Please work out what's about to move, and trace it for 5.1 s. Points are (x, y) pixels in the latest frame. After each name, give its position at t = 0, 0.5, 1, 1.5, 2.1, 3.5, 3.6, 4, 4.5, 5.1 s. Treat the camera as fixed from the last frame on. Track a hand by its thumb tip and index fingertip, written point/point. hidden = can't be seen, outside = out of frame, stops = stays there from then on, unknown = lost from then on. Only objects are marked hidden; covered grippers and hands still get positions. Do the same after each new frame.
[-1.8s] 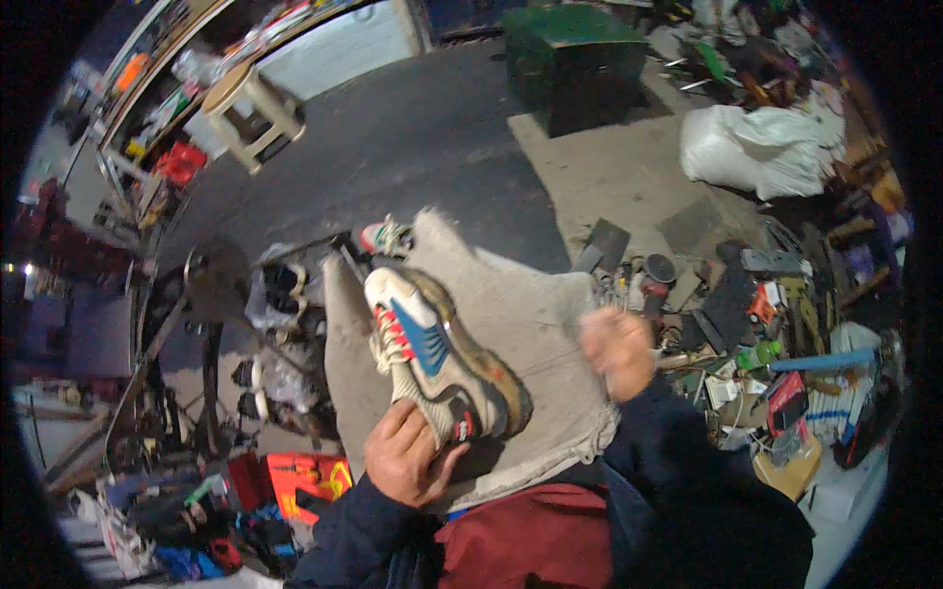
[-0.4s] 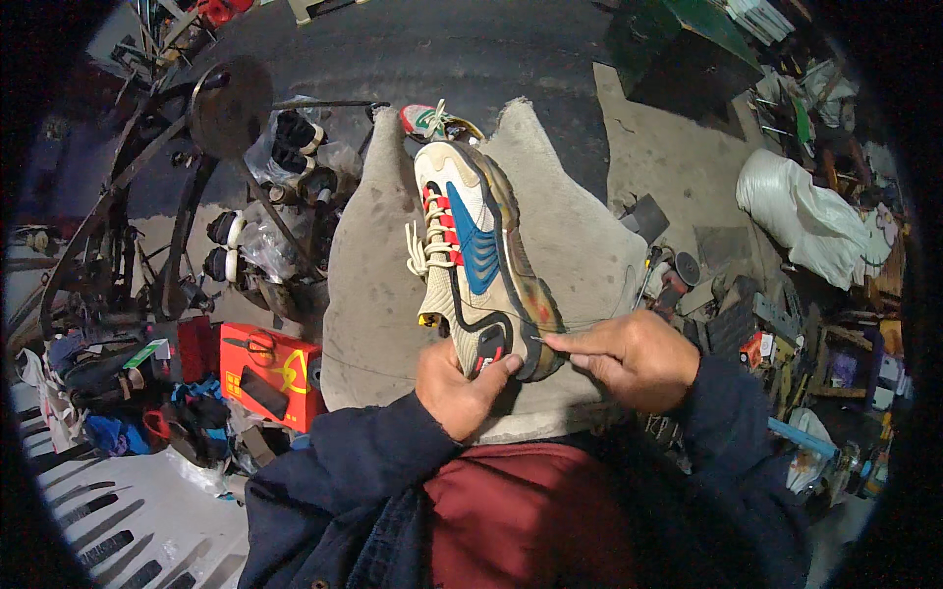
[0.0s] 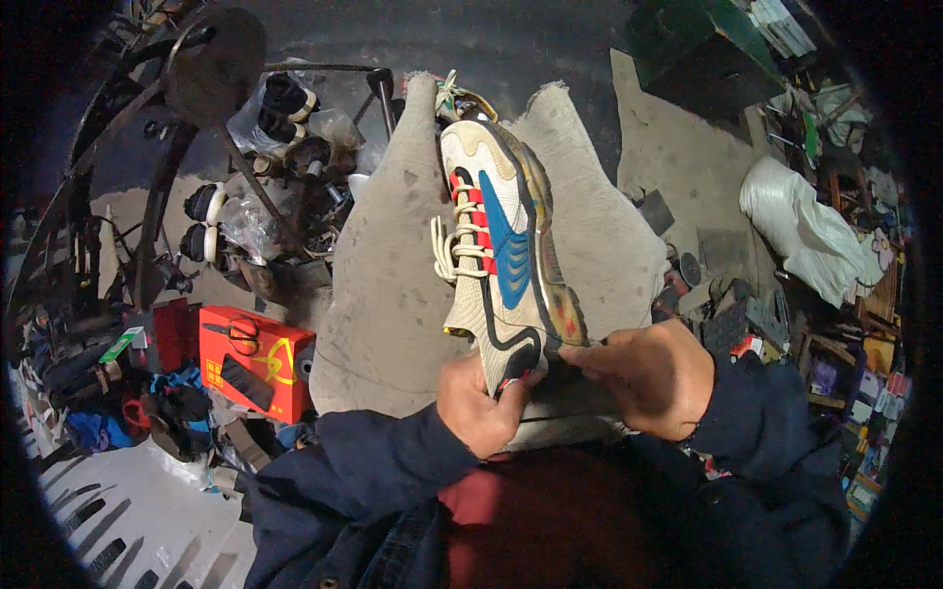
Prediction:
cream, blue and red sneaker: (505, 258) (507, 257) (528, 252) (521, 250) (512, 244) (529, 255) (531, 261) (534, 257) (523, 244) (519, 234)
stitching awl: (567, 358) (570, 359) (603, 348) (594, 344) (589, 358) (609, 316) (614, 319) (617, 321) (614, 317) (610, 313)
left hand: (524, 373)/(533, 365) (532, 364)/(527, 361) (535, 342)/(531, 335) (533, 338)/(527, 328) (539, 360)/(540, 336) (484, 318)/(469, 302) (483, 314)/(463, 310) (538, 325)/(524, 300) (582, 331)/(555, 297) (569, 339)/(544, 304)
right hand: (619, 379)/(572, 354) (601, 369)/(565, 352) (601, 358)/(574, 337) (609, 351)/(575, 332) (598, 361)/(572, 342) (606, 326)/(598, 308) (609, 329)/(601, 307) (611, 330)/(607, 308) (596, 320)/(599, 302) (592, 337)/(613, 309)

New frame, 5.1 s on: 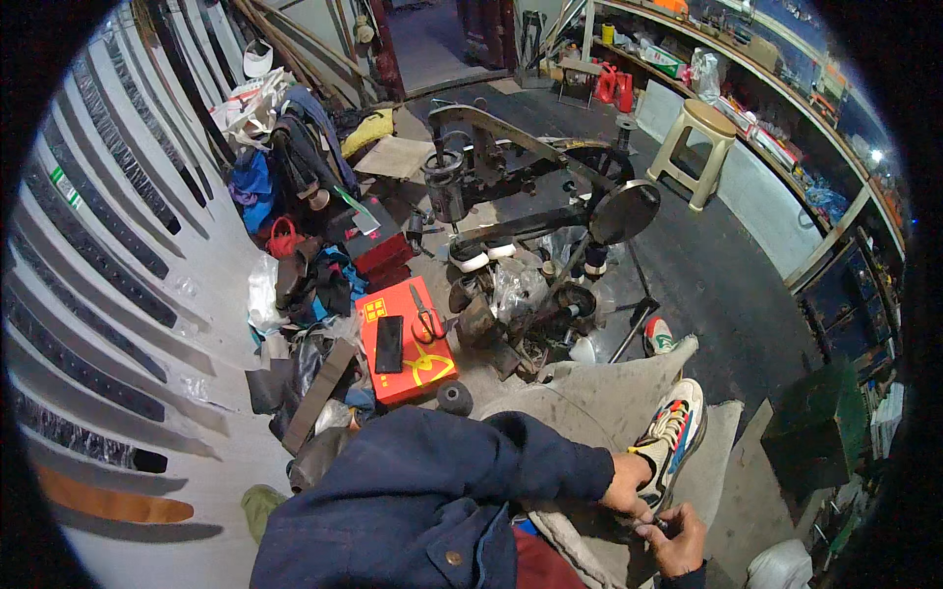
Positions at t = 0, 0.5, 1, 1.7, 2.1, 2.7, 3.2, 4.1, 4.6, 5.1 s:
stitching awl: (663, 524) (664, 525) (671, 524) (678, 541) (681, 551) (653, 528) (649, 525) outside (664, 550) (637, 526)
thin dark thread: hidden hidden hidden hidden hidden hidden (599, 441) (569, 400) (615, 440) (602, 392)
left hand: (641, 516)/(637, 495) (634, 527)/(623, 506) (629, 522)/(626, 507) (621, 535)/(630, 490) (623, 529)/(625, 493) (631, 410)/(611, 440) (626, 483)/(623, 474) (639, 489)/(641, 484) (629, 407)/(619, 428) (573, 292)/(584, 316)
right hand: (643, 531)/(666, 523) (639, 530)/(664, 525) (641, 527)/(673, 530) (682, 547)/(685, 509) (663, 544)/(674, 548) (620, 520)/(653, 522) (626, 519)/(650, 522) unknown

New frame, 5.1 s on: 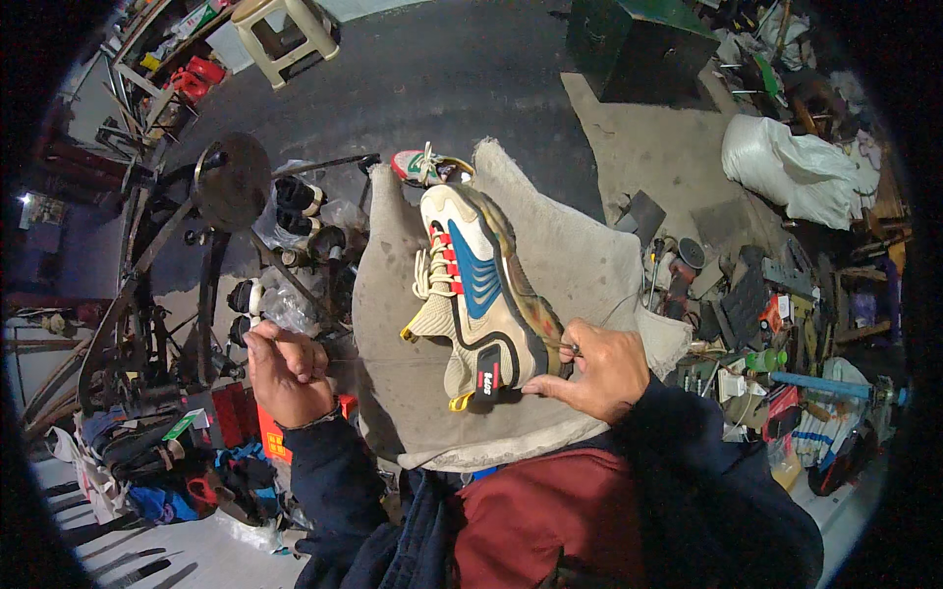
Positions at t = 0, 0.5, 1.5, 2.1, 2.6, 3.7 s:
stitching awl: (567, 350) (565, 375) (678, 290) hidden hidden (585, 366)
thin dark thread: (368, 336) (353, 367) hidden (604, 333) stops
left hand: (244, 337)/(273, 331) (218, 379)/(239, 379) (511, 404)/(504, 363) (529, 388)/(527, 368) (532, 386)/(530, 372) (529, 372)/(527, 364)
right hand: (535, 386)/(573, 355) (529, 395)/(561, 373) (661, 286)/(659, 285) (596, 402)/(569, 361) (600, 399)/(573, 367) (593, 372)/(560, 356)

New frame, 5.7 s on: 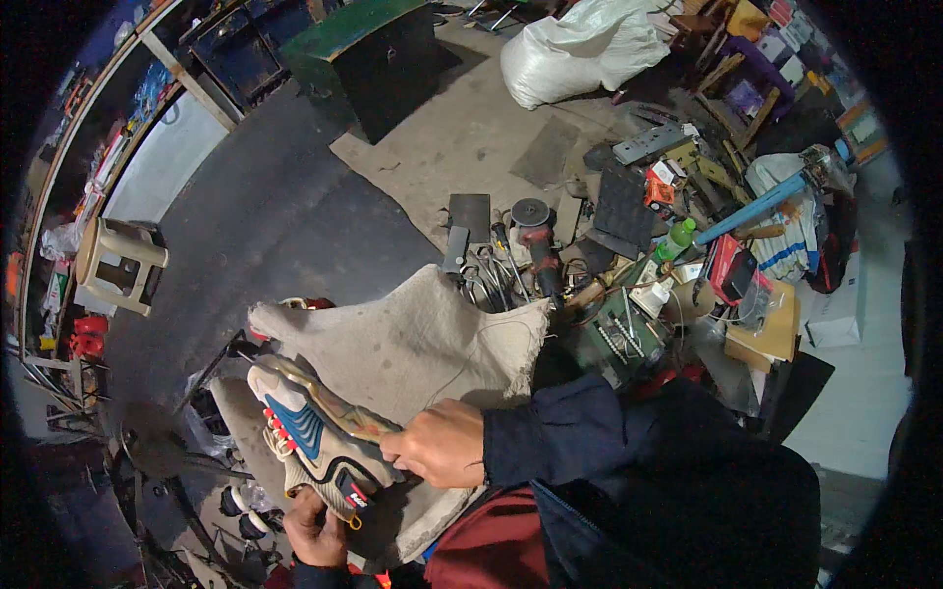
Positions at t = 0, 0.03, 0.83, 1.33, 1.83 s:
stitching awl: hidden hidden (362, 403) (354, 406) (399, 411)
left hand: (332, 501)/(332, 491) (333, 503)/(333, 495) (351, 464)/(329, 435) (373, 444)/(358, 418) (380, 455)/(368, 426)
right hand: (402, 465)/(400, 455) (402, 465)/(400, 455) (400, 438)/(395, 427) (408, 432)/(376, 412) (405, 450)/(417, 387)

